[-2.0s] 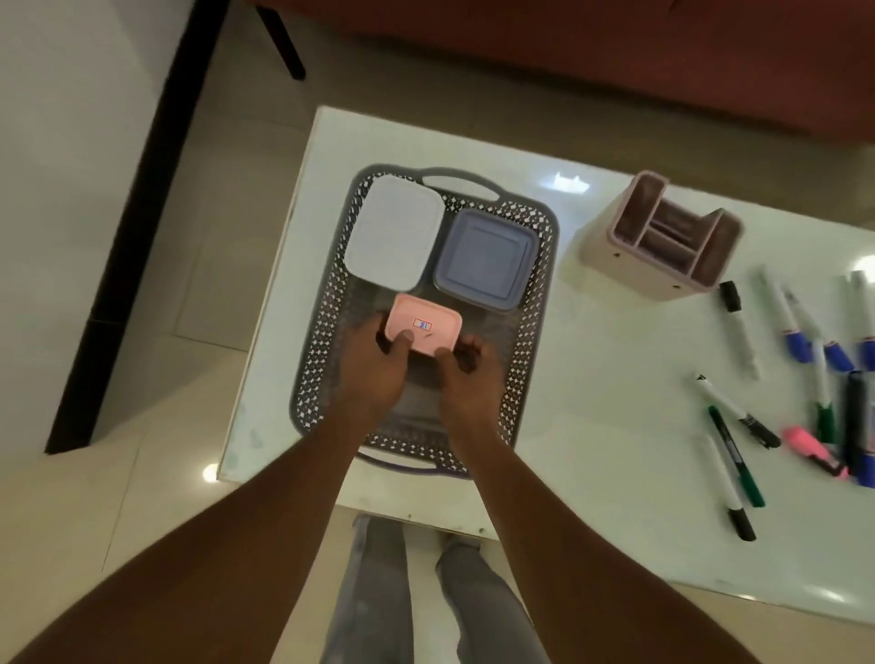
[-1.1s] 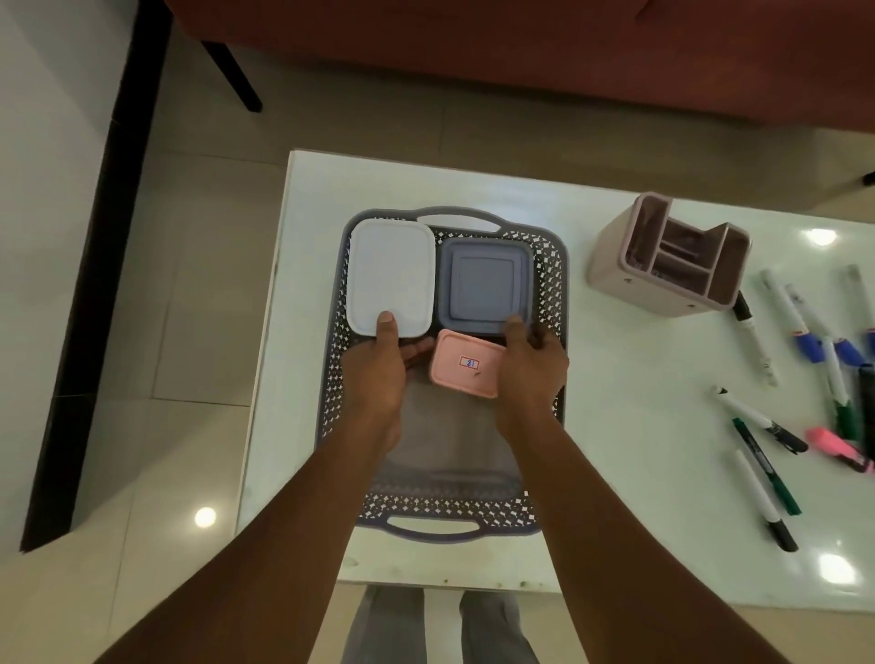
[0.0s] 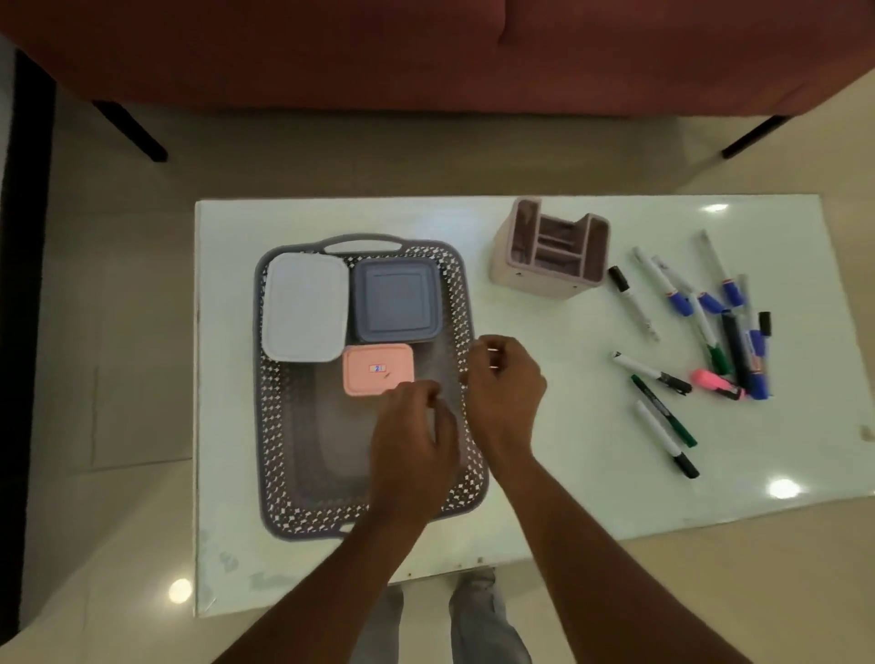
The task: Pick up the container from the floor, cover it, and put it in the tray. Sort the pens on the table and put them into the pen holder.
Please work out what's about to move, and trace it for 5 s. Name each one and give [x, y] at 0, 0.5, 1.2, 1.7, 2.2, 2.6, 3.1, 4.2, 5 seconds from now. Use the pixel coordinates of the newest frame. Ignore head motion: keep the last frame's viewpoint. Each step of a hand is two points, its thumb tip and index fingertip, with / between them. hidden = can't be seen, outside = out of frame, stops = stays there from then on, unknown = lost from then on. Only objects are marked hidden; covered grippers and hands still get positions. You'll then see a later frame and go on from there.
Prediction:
pink compartment pen holder: [551, 249] [563, 245] [597, 265] [602, 364] [615, 374] stops
slim white pen with black clip cap: [652, 372] [652, 372] [652, 372] [652, 372] [652, 372] [652, 370] [694, 353] [650, 330] [657, 331]
white pen with black cap: [667, 440] [667, 440] [667, 440] [667, 440] [667, 440] [656, 425] [711, 437] [622, 322] [628, 326]
left hand: [444, 397]/[445, 387] [554, 254]/[537, 231] [581, 251]/[566, 231] [552, 341]/[552, 331] [639, 388]/[642, 362] [680, 483]/[697, 465] [744, 456]/[737, 428] [619, 336]/[619, 305] [672, 394]/[679, 377]
right hand: [485, 342]/[479, 343] [601, 265]/[605, 280] [589, 289]/[595, 291] [633, 316]/[625, 303] [679, 364]/[664, 357] [688, 391]/[675, 369] [718, 375]/[711, 366] [657, 333]/[646, 325] [679, 370]/[669, 345]

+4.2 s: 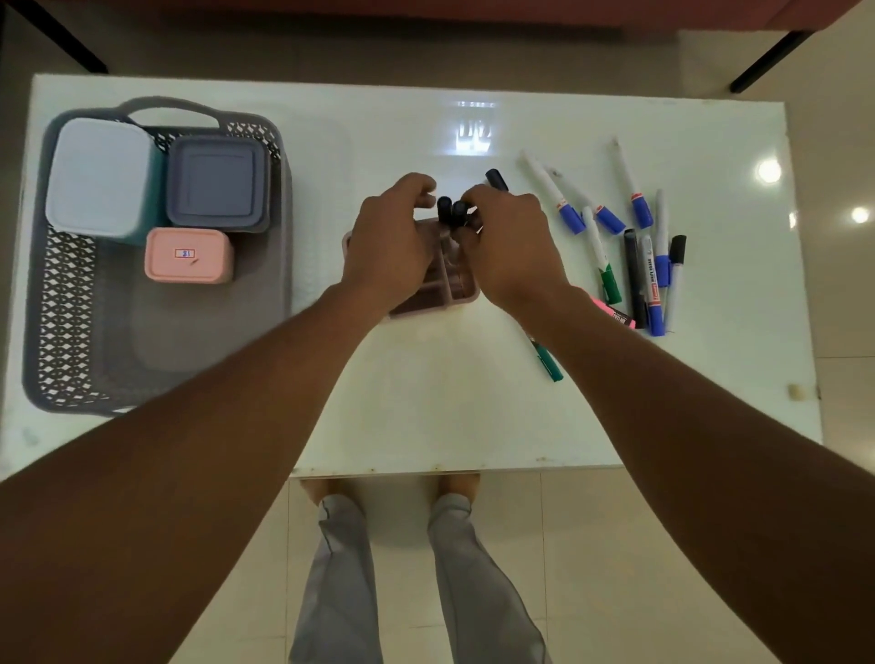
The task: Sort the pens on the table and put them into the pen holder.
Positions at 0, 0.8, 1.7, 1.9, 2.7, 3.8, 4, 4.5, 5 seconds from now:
white marker with black cap: [498, 182] [498, 182] [501, 209] [531, 206] [466, 296] [447, 255] stops
white marker with blue cap: [554, 193] [554, 193] [546, 203] [584, 206] [485, 230] [453, 220] stops
white marker with green cap: [602, 256] [602, 256] [602, 256] [602, 256] [602, 256] [602, 256] [602, 256] [597, 246] [545, 207]
left hand: [431, 225]/[436, 189] [466, 286]/[473, 266] [521, 254]/[535, 245] [565, 231]/[583, 212] [453, 287]/[456, 286] [434, 281]/[450, 272] [442, 282]/[447, 265] [494, 313]/[496, 319] [447, 302]/[445, 285]
right hand: [471, 221]/[466, 214] [505, 271]/[503, 244] [568, 227]/[569, 229] [606, 209]/[596, 211] [478, 215]/[484, 206] [486, 266]/[484, 254] [523, 284]/[516, 270] [605, 280]/[611, 285] [542, 174]/[539, 156]

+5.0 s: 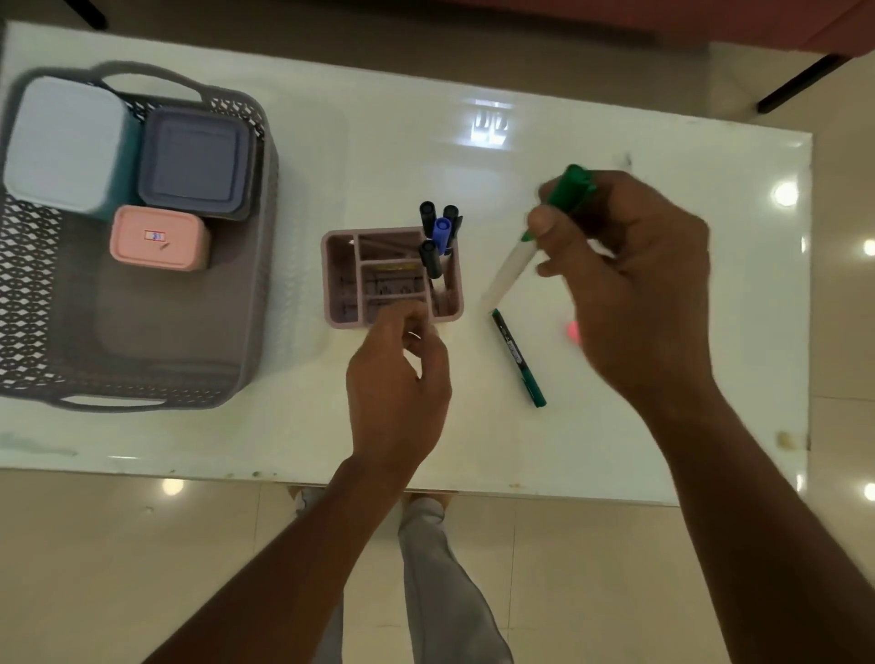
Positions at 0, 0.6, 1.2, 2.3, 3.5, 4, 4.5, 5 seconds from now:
pink compartment pen holder: [392, 277] [354, 280] [383, 280] stops
thin dark green pen: [518, 357] [518, 357] [515, 352] [343, 229] [314, 225] [327, 235] [331, 227] [338, 214]
white marker with blue cap and orange band: [588, 216] [588, 216] [588, 216] [588, 216] [590, 217] [582, 75] [382, 198] [339, 240]
white marker with green cap: [537, 238] [325, 227] [341, 234] [333, 225] [326, 231] [325, 241] [318, 236] [326, 224]
left hand: [426, 323]/[425, 306] [347, 284]/[324, 231] [348, 240]/[339, 219] [324, 242]/[335, 210] [348, 234]/[339, 194] [314, 242]/[334, 199] [322, 238]/[303, 212] [310, 236]/[313, 207]
right hand: [536, 204]/[536, 181] [359, 221]/[355, 198] [541, 359]/[547, 345] [330, 217]/[333, 199] [613, 245]/[619, 223] [585, 72]/[587, 83] [363, 196]/[364, 165] [346, 241]/[335, 219]

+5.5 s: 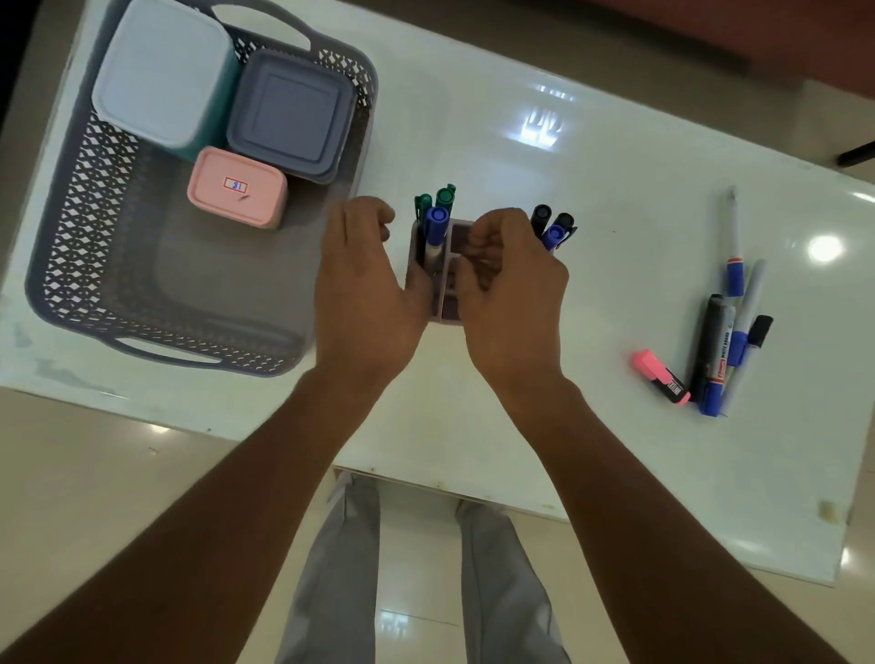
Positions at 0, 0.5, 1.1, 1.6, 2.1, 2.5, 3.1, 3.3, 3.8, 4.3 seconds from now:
thick black marker: [706, 348] [706, 348] [706, 348] [706, 348] [706, 348] [706, 348] [706, 348] [706, 348] [706, 348] [726, 348]
thick labeled marker with blue cap: [719, 359] [719, 359] [719, 359] [719, 359] [719, 359] [719, 359] [719, 359] [719, 359] [719, 359] [741, 359]
plain white marker with blue cap: [746, 314] [746, 314] [770, 301] [861, 315] [629, 280] [423, 233] [413, 265] [419, 256] [439, 260] [439, 260]
plain white marker with black cap: [746, 361] [746, 361] [762, 332] outside [681, 303] [448, 217] [440, 256] [441, 241] stops
left hand: [422, 261]/[393, 226] [670, 369]/[670, 354] [746, 325]/[766, 299] [854, 318]/[843, 309] [650, 287]/[629, 267] [439, 240]/[438, 215] [427, 273]/[425, 242] [430, 267]/[421, 225] [547, 320]/[543, 307] [713, 366]/[731, 336]
right hand: [470, 256]/[473, 243] [689, 352]/[697, 344] [749, 344]/[752, 343] outside [666, 282]/[655, 241] [454, 235]/[454, 199] [461, 290]/[456, 250] [465, 294]/[461, 249] [558, 334]/[553, 310] [719, 385]/[734, 375]

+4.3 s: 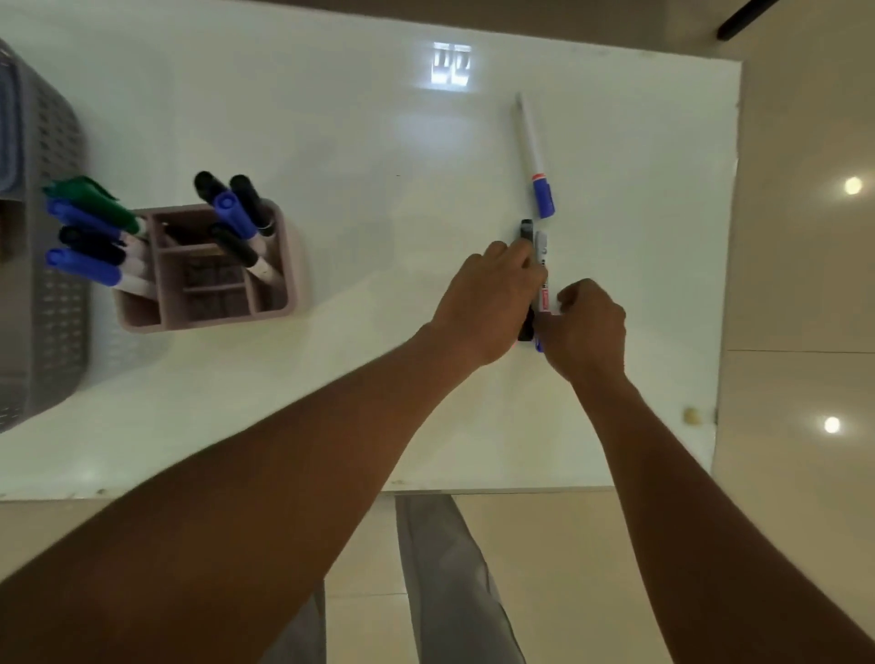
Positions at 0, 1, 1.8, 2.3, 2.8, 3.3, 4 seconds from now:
white marker with blue cap and orange band: [535, 156] [535, 156] [535, 156] [535, 156] [535, 156] [535, 156] [517, 178]
thick black marker: [526, 279] [498, 264] [103, 281] [104, 282] [115, 277] stops
thick labeled marker with blue cap: [543, 288] [542, 224] [50, 233] [93, 278] [110, 314] stops
left hand: [526, 300]/[540, 263] [465, 252]/[477, 239] [95, 298]/[82, 264] [92, 294]/[76, 250] [94, 335]/[58, 294] [318, 319]/[314, 301] [468, 253]/[484, 206]
right hand: [545, 317]/[561, 302] [554, 233]/[558, 213] [47, 227]/[46, 208] [86, 302]/[83, 277] [132, 320]/[134, 309] [341, 310]/[338, 299] [549, 226]/[529, 215]

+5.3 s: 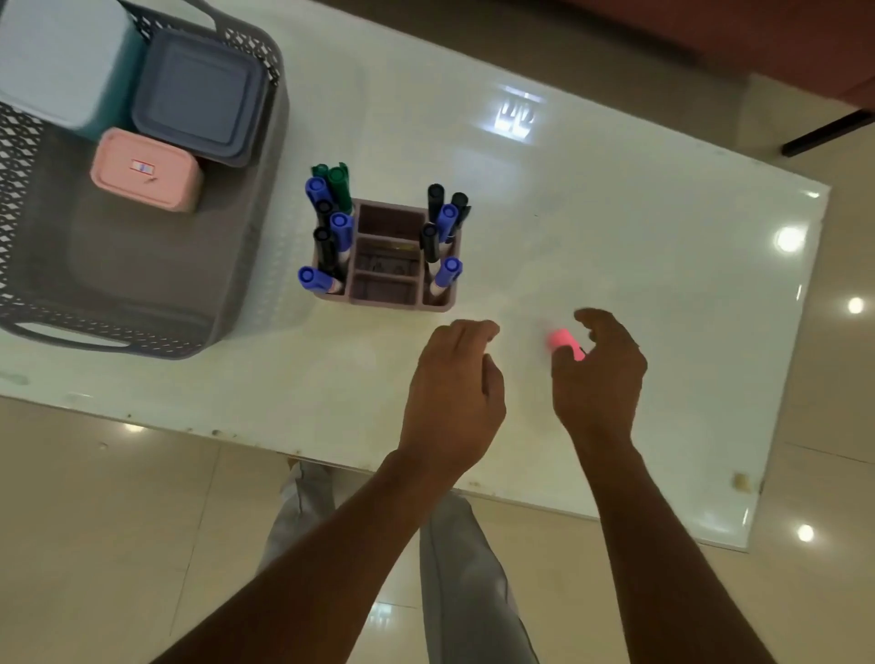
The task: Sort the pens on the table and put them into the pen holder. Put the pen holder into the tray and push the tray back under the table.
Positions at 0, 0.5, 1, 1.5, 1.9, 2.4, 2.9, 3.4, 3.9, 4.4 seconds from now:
pink compartment pen holder: [387, 256] [387, 256] [387, 256] [387, 256] [387, 256] [388, 257] [336, 233] [63, 243] [113, 257] [129, 266]
gray perforated tray: [126, 178] [126, 178] [126, 178] [126, 178] [126, 178] [126, 178] [126, 178] [126, 178] [126, 178] [207, 189]
pink highlighter: [567, 345] [545, 335] [432, 269] [403, 191] [127, 213] stops
left hand: [495, 357]/[498, 327] [532, 325]/[521, 287] [404, 275]/[386, 213] [268, 179]/[272, 135] [278, 244]/[285, 206] [308, 255]/[337, 271] [225, 203]/[259, 210] outside outside/[23, 223] outside
right hand: [569, 348]/[583, 315] [540, 346]/[551, 333] [402, 284]/[402, 237] [397, 193]/[380, 173] [403, 213]/[382, 175] [478, 281]/[465, 281] [405, 261]/[392, 238] [113, 265]/[96, 253] [157, 275]/[139, 263] [219, 251]/[257, 255]

